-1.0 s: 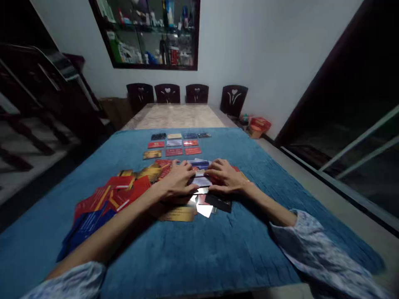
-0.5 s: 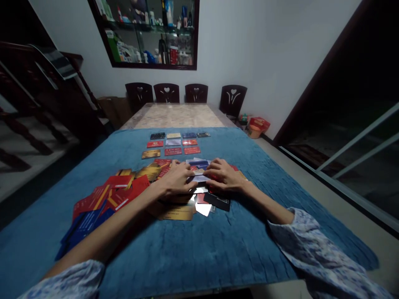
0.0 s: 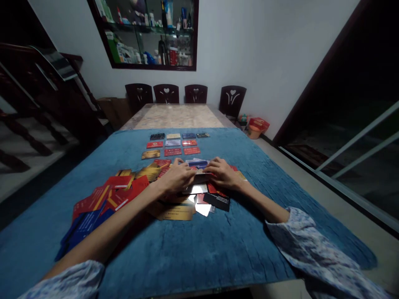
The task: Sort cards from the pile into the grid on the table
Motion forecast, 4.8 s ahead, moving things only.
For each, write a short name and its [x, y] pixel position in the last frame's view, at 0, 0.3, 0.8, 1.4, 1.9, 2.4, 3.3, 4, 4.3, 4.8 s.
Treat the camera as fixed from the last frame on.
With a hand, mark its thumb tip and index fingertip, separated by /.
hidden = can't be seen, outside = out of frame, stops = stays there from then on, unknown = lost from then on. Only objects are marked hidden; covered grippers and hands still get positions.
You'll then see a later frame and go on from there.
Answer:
pale purple card: [199, 173] [199, 170] [197, 164] [194, 166] [192, 168] [190, 169] [190, 167] stops
left hand: [192, 176]/[193, 180] [191, 172]/[192, 178] [188, 171]/[190, 175] [181, 168]/[187, 160] [183, 173]/[189, 168] [179, 172]/[185, 168] [180, 173]/[183, 160] [179, 174]/[183, 160] [178, 175]/[183, 161] [177, 173]/[183, 164]
right hand: [206, 176]/[201, 174] [206, 170]/[204, 171] [205, 162]/[200, 161] [194, 162]/[192, 162] [192, 168]/[188, 166] [200, 168]/[193, 165] [198, 171]/[192, 159] [196, 173]/[192, 158] stops

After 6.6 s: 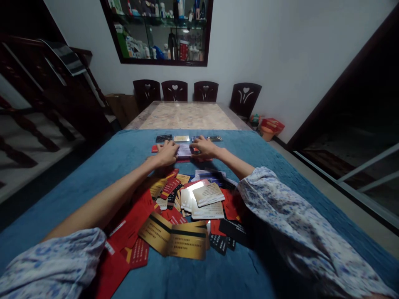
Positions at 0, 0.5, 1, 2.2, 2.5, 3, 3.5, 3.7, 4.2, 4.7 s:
left hand: [175, 157]/[181, 151] [174, 151]/[179, 147] [174, 152]/[178, 148] [171, 153]/[175, 147] [174, 152]/[177, 148] [176, 158]/[182, 155] [182, 169]/[188, 168] [185, 175]/[191, 172] [203, 193]/[204, 191] [203, 204]/[197, 201]
right hand: [191, 157]/[191, 151] [188, 152]/[189, 148] [188, 151]/[188, 147] [188, 151]/[187, 146] [188, 149]/[186, 144] [192, 149]/[192, 152] [202, 162]/[201, 163] [208, 168]/[207, 170] [216, 189]/[212, 185] [216, 201]/[210, 193]

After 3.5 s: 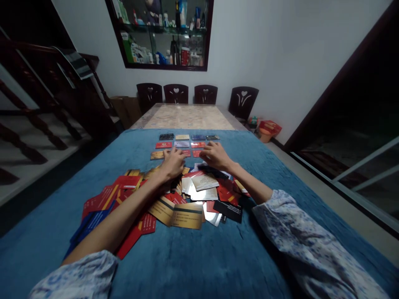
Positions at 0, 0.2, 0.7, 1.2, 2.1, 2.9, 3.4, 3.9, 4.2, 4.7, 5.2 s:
black card with beige back: [205, 182] [205, 182] [205, 182] [205, 182] [205, 180] [207, 180] [207, 179] [206, 176] [207, 175] stops
left hand: [182, 162]/[188, 161] [186, 167]/[190, 165] [201, 181]/[202, 180] [200, 190]/[195, 188] [197, 183]/[195, 185] [200, 185]/[200, 185] [196, 174]/[198, 178] [193, 173]/[198, 174] [194, 175]/[199, 174] [194, 175]/[201, 170] [192, 176]/[200, 168]
right hand: [200, 156]/[200, 157] [206, 161]/[205, 163] [212, 178]/[208, 176] [212, 187]/[207, 181] [212, 182]/[209, 181] [213, 182]/[209, 183] [217, 177]/[210, 175] [218, 174]/[212, 171] [218, 172]/[212, 168] [217, 174]/[211, 168] [217, 176]/[210, 164]

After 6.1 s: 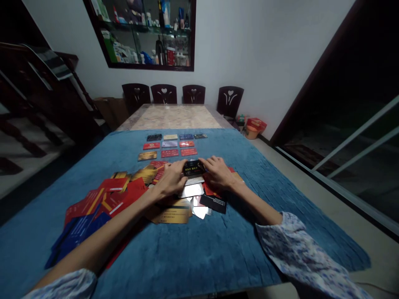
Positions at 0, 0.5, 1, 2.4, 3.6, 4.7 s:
black card with beige back: [194, 168] [198, 164] [203, 156] [205, 137] [201, 135] [202, 135]
left hand: [184, 177]/[188, 163] [188, 171]/[192, 159] [194, 164]/[197, 156] [198, 144]/[200, 140] [196, 140]/[197, 138] [199, 142]/[199, 138]
right hand: [205, 173]/[197, 160] [206, 170]/[200, 157] [211, 163]/[205, 152] [211, 144]/[207, 138] [207, 138]/[204, 137] [206, 139]/[203, 135]

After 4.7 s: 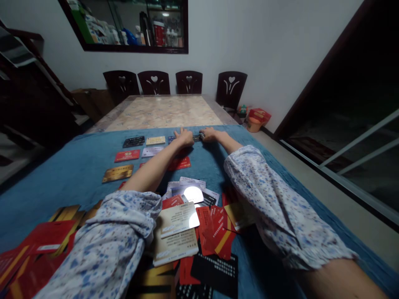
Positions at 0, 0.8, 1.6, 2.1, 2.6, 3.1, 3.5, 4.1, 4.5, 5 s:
black card with gold back: [239, 214] [239, 214] [239, 214] [239, 214] [242, 212] [243, 212] [244, 208] [239, 194] [237, 192] [236, 191]
left hand: [194, 145]/[194, 140] [201, 157]/[207, 154] [214, 188]/[219, 190] [233, 212]/[228, 212] [241, 230]/[226, 216] [237, 223]/[226, 220] [234, 208]/[226, 214] [219, 195]/[233, 190] [221, 198]/[234, 190] [220, 202]/[231, 190]
right hand: [203, 141]/[199, 135] [218, 148]/[214, 149] [233, 178]/[229, 179] [244, 208]/[240, 204] [249, 222]/[238, 202] [250, 221]/[242, 207] [252, 207]/[245, 206] [250, 196]/[240, 188] [247, 195]/[237, 184] [247, 197]/[236, 183]

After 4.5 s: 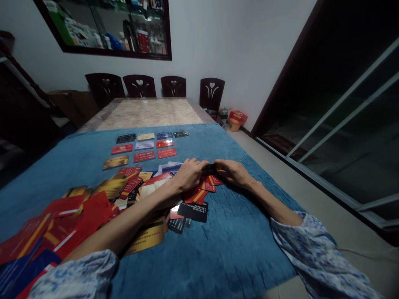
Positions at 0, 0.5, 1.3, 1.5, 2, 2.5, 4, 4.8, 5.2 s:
black card with gold back: [210, 169] [210, 168] [210, 168] [210, 168] [210, 167] [208, 167] [192, 150] [185, 138] [184, 136]
left hand: [199, 173]/[208, 167] [198, 176]/[206, 168] [196, 175]/[206, 164] [196, 174]/[206, 164] [197, 175]/[204, 162] [195, 173]/[202, 163] [183, 157]/[186, 152] [178, 144]/[180, 140] [178, 141]/[179, 137]
right hand: [218, 171]/[211, 164] [218, 172]/[210, 163] [216, 173]/[209, 160] [216, 174]/[208, 159] [215, 173]/[209, 158] [215, 173]/[210, 158] [199, 156]/[195, 147] [193, 143]/[188, 137] [190, 141]/[186, 133]

